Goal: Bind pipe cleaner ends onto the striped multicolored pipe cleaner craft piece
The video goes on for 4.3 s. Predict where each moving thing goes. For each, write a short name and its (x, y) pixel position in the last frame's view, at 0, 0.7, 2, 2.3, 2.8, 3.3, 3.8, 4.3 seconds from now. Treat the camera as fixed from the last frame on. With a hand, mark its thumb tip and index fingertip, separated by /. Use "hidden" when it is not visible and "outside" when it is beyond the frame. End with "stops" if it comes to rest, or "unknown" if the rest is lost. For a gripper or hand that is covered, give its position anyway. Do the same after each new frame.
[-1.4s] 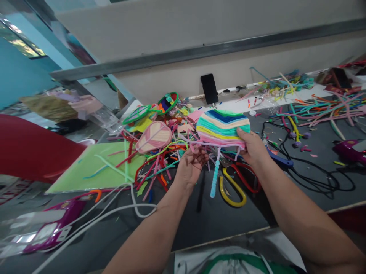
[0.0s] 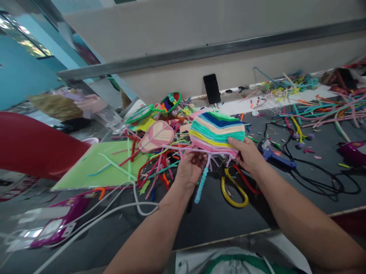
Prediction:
striped multicolored pipe cleaner craft piece: (216, 135) (250, 113) outside hidden hidden hidden hidden hidden
left hand: (197, 150)/(195, 150) (228, 197)/(222, 158) unknown
right hand: (229, 139)/(230, 141) (258, 163)/(251, 152) outside unknown

